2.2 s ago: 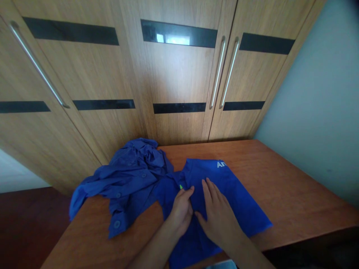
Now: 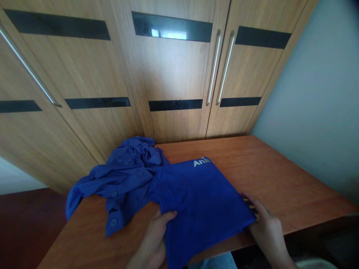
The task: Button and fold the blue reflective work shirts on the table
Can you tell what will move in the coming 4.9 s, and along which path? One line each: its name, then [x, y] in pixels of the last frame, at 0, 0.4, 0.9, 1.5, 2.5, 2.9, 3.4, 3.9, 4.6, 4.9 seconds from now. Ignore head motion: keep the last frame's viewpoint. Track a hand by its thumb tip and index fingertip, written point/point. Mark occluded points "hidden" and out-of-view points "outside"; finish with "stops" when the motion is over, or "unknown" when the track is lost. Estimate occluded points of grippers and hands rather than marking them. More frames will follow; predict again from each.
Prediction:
bright blue work shirt with white lettering: [199, 205] [200, 205] [201, 205] [229, 174] [239, 157] stops
dark blue work shirt with reflective stripes: [123, 177] [123, 177] [123, 177] [126, 173] [126, 174] [130, 176] [160, 186] [169, 188] [172, 188] [168, 185]
left hand: [180, 213]/[178, 199] [167, 213]/[167, 219] [184, 197]/[184, 178] [150, 176]/[145, 164] [156, 183]/[153, 172] [168, 194]/[169, 179] [191, 232]/[200, 207] [170, 216]/[178, 194] [123, 159]/[121, 154] [120, 151]/[124, 144]
right hand: [249, 214]/[239, 195] [258, 215]/[245, 192] [201, 188]/[201, 172] [230, 167]/[230, 157] [226, 161]/[223, 157] [188, 162]/[187, 153] [191, 174]/[186, 165] [214, 160]/[218, 153] [197, 147]/[198, 143] [200, 140]/[198, 138]

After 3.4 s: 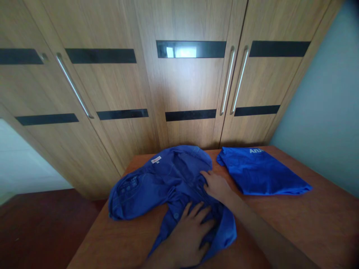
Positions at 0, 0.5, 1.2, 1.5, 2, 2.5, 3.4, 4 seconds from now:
dark blue work shirt with reflective stripes: [181, 196] [192, 200] [190, 200] [191, 198] [201, 214] [202, 214] [206, 216] [203, 221]
left hand: [210, 250]/[219, 223] [189, 228]/[196, 206] [142, 165]/[140, 161] [141, 158]/[145, 152] [158, 222]/[158, 224] [195, 203]/[200, 193] [163, 169]/[160, 164] [165, 176]/[168, 175]
right hand: [206, 184]/[201, 174] [231, 171]/[235, 164] [212, 157]/[213, 152] [216, 150]/[214, 147] [256, 210]/[244, 200] [214, 178]/[213, 170] [246, 159]/[244, 162] [235, 177]/[237, 178]

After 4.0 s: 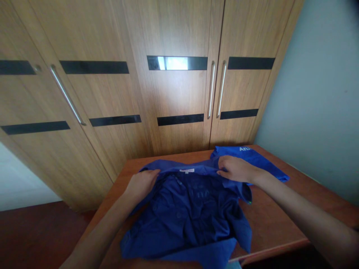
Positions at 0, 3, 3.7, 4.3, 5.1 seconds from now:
dark blue work shirt with reflective stripes: [190, 209] [185, 200] [180, 199] [186, 201] [183, 197]
right hand: [219, 173]/[221, 173] [236, 192]/[234, 185] [236, 209]/[227, 197] [222, 214]/[223, 198] [216, 208]/[215, 191]

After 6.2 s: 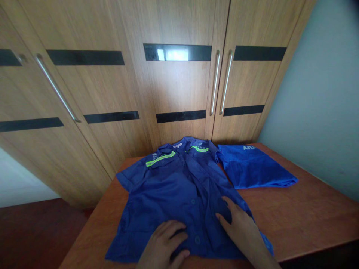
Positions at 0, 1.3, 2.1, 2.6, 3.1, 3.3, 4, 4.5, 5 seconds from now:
left hand: [184, 252]/[191, 238] [185, 224]/[189, 227] [174, 218]/[178, 220] [185, 220]/[189, 219] [192, 225]/[197, 227] [188, 214]/[186, 217] [186, 216]/[187, 216] [186, 216]/[182, 231] [186, 216]/[187, 218]
right hand: [222, 211]/[222, 197] [198, 208]/[198, 212] [191, 216]/[188, 208] [191, 220]/[186, 212] [194, 209]/[195, 207] [194, 210]/[196, 208] [192, 213]/[189, 214] [190, 225]/[186, 214] [191, 219]/[190, 219]

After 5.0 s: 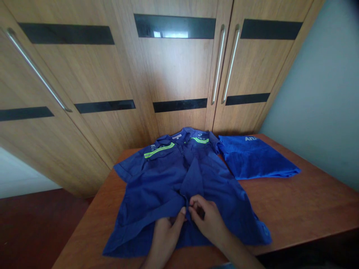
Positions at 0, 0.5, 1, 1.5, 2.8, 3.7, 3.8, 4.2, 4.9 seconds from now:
left hand: [185, 208]/[186, 209] [185, 206]/[182, 217] [185, 209]/[185, 210] unknown
right hand: [191, 210]/[189, 210] [188, 206]/[191, 212] [189, 206]/[192, 212] [181, 190]/[187, 182] [193, 181]/[192, 179] [190, 184]/[191, 187] [190, 184]/[191, 187] [190, 187]/[191, 191] [191, 187]/[188, 186]

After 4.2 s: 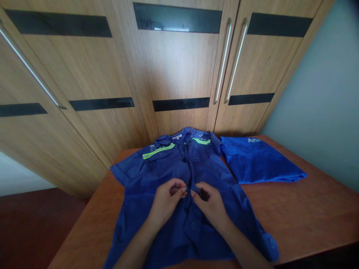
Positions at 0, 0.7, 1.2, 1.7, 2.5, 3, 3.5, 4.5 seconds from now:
left hand: [187, 188]/[186, 188] [186, 191]/[189, 191] [190, 190]/[190, 191] [190, 189]/[187, 190] [186, 195]/[187, 201] [185, 174]/[185, 176] [175, 181]/[179, 179] [183, 164]/[187, 164]
right hand: [192, 192]/[192, 196] [193, 192]/[189, 191] [192, 193]/[190, 194] [193, 189]/[193, 194] [189, 170]/[192, 164] [192, 170]/[190, 166] [192, 172]/[190, 170] [190, 165]/[190, 165]

